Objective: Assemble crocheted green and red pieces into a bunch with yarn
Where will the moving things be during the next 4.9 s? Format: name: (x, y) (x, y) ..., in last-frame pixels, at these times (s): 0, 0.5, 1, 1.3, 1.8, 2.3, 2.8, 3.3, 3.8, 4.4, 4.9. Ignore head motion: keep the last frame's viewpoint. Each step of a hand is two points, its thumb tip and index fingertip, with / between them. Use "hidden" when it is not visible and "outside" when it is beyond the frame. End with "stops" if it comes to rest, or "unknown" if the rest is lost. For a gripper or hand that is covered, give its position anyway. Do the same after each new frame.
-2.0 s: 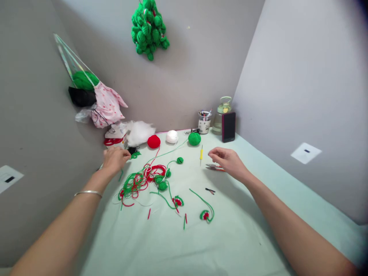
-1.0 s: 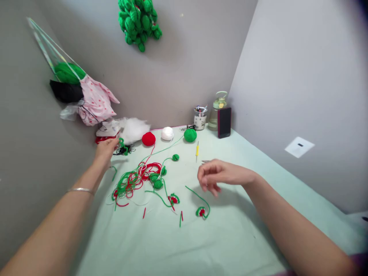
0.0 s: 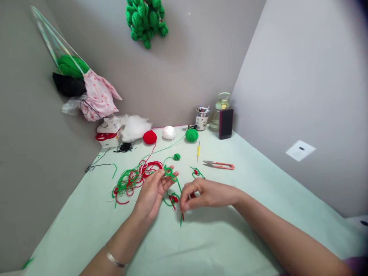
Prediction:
green crocheted leaf with stem and loop: (170, 173) (185, 187) (176, 186) (182, 189) (184, 193) (193, 206) stops
green crocheted ball with yarn tail: (177, 156) (177, 156) (177, 156) (177, 156) (177, 156) (177, 156) (177, 156) (177, 157) (192, 159) (185, 173) (183, 185)
left hand: (169, 169)/(169, 173) (187, 184)/(185, 182) (178, 179)/(174, 174) (183, 182)/(180, 178) (186, 186)/(183, 183) (174, 184)/(178, 179) (165, 178)/(167, 174) (177, 185)/(183, 182) (187, 187)/(193, 190) (175, 177)/(183, 181) (178, 186)/(185, 176)
right hand: (185, 211)/(184, 215) (204, 221)/(203, 224) (194, 182)/(194, 186) (191, 174)/(194, 176) (197, 165)/(200, 167) (192, 171)/(195, 174) (191, 170)/(194, 173) (177, 159)/(177, 158) (194, 159)/(199, 159) (188, 170)/(191, 171) (185, 184)/(184, 186)

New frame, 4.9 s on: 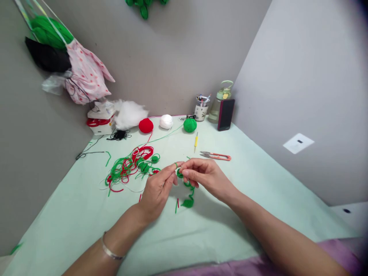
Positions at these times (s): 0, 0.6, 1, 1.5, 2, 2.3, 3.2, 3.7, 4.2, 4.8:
green crocheted ball with yarn tail: (180, 173) hidden hidden hidden hidden hidden hidden (170, 189) stops
left hand: (174, 174)/(182, 165) (176, 177)/(183, 162) (176, 177)/(182, 160) (175, 177)/(182, 161) (177, 176)/(181, 161) (175, 176)/(180, 163) (172, 176)/(181, 165) (174, 170)/(178, 168) (176, 170)/(174, 169) (175, 171)/(172, 172)

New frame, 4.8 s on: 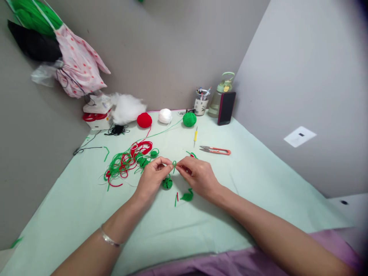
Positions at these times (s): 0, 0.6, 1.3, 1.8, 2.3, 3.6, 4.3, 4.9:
green crocheted leaf with stem and loop: (188, 194) (188, 194) (188, 194) (188, 194) (188, 194) (178, 166) (182, 165) (197, 147)
green crocheted ball with yarn tail: (167, 183) (167, 183) (167, 183) (175, 181) (171, 184) (197, 178) (190, 187) (194, 170)
left hand: (174, 165)/(172, 166) (171, 163)/(166, 166) (170, 161)/(171, 156) (180, 167)/(179, 169) (180, 167)/(183, 170) (173, 164)/(174, 166) (175, 167)/(175, 160) (184, 173)/(184, 185)
right hand: (179, 166)/(179, 171) (182, 165)/(181, 168) (183, 163)/(180, 166) (192, 149)/(193, 153) (185, 160)/(186, 162) (190, 156)/(193, 156) (181, 168)/(182, 167) (196, 147)/(197, 150)

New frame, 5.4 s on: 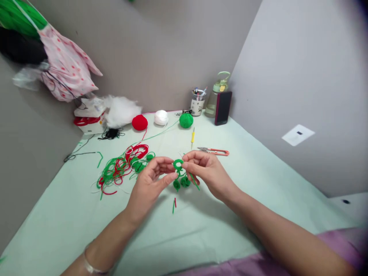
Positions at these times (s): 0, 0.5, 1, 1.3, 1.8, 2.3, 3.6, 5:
green crocheted leaf with stem and loop: (178, 171) (177, 174) (179, 168) (180, 167) (183, 164) (181, 166) (172, 177) (185, 169)
green crocheted ball with yarn tail: (185, 182) (185, 181) (186, 182) (186, 181) (187, 180) (186, 180) (170, 182) (185, 177)
left hand: (175, 172)/(171, 163) (178, 175)/(172, 167) (180, 174)/(178, 175) (178, 173)/(180, 174) (181, 176)/(179, 177) (177, 171)/(175, 174) (170, 169)/(167, 180) (172, 168)/(172, 178)
right hand: (181, 164)/(183, 164) (180, 166)/(181, 166) (181, 162)/(183, 164) (183, 160)/(185, 162) (185, 157)/(187, 159) (187, 155)/(188, 158) (172, 179)/(172, 175) (187, 159)/(186, 163)

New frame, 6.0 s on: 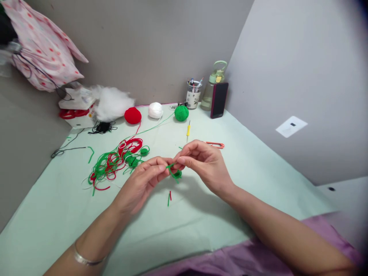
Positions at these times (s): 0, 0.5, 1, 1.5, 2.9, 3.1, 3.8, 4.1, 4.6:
green crocheted leaf with stem and loop: (173, 168) (171, 167) (172, 159) (173, 160) (170, 165) (168, 165) (169, 165) (171, 167) (177, 185)
green crocheted ball with yarn tail: (177, 174) (177, 174) (172, 173) (174, 174) (175, 176) (172, 173) (171, 176) (170, 175) (171, 198)
left hand: (167, 164)/(165, 174) (166, 165)/(166, 174) (163, 163)/(163, 172) (164, 164)/(163, 174) (168, 162)/(169, 168) (166, 162)/(167, 168) (168, 161)/(166, 164) (170, 162)/(169, 166) (177, 174)/(177, 180)
right hand: (177, 159)/(182, 159) (175, 163)/(181, 164) (181, 172)/(175, 178) (177, 169)/(180, 174) (173, 166)/(176, 170) (176, 166)/(174, 170) (175, 165)/(172, 170) (179, 160)/(170, 162) (174, 168)/(169, 172)

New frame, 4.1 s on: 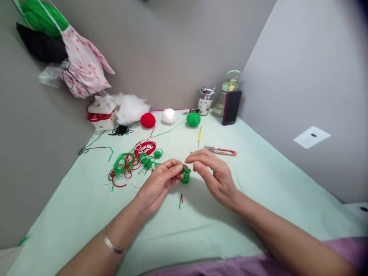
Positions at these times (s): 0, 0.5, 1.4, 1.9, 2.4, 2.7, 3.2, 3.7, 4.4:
green crocheted leaf with stem and loop: (186, 170) (191, 187) (189, 190) (189, 198) (181, 192) (179, 192) (178, 188) (179, 176) (187, 176)
green crocheted ball with yarn tail: (185, 178) (186, 199) (183, 192) (183, 198) (178, 193) (177, 195) (183, 174) (182, 165) (179, 163)
left hand: (185, 165)/(184, 169) (192, 177)/(192, 183) (192, 179)/(190, 180) (195, 184)/(193, 185) (193, 183)/(189, 187) (192, 182)/(188, 187) (191, 177)/(188, 162) (180, 162)/(183, 162) (177, 158)/(185, 158)
right hand: (194, 164)/(186, 165) (189, 171)/(184, 175) (201, 152)/(200, 152) (195, 158)/(193, 160) (198, 154)/(198, 151) (200, 152)/(200, 149) (207, 149)/(205, 147) (203, 151)/(199, 147) (201, 157)/(200, 157)

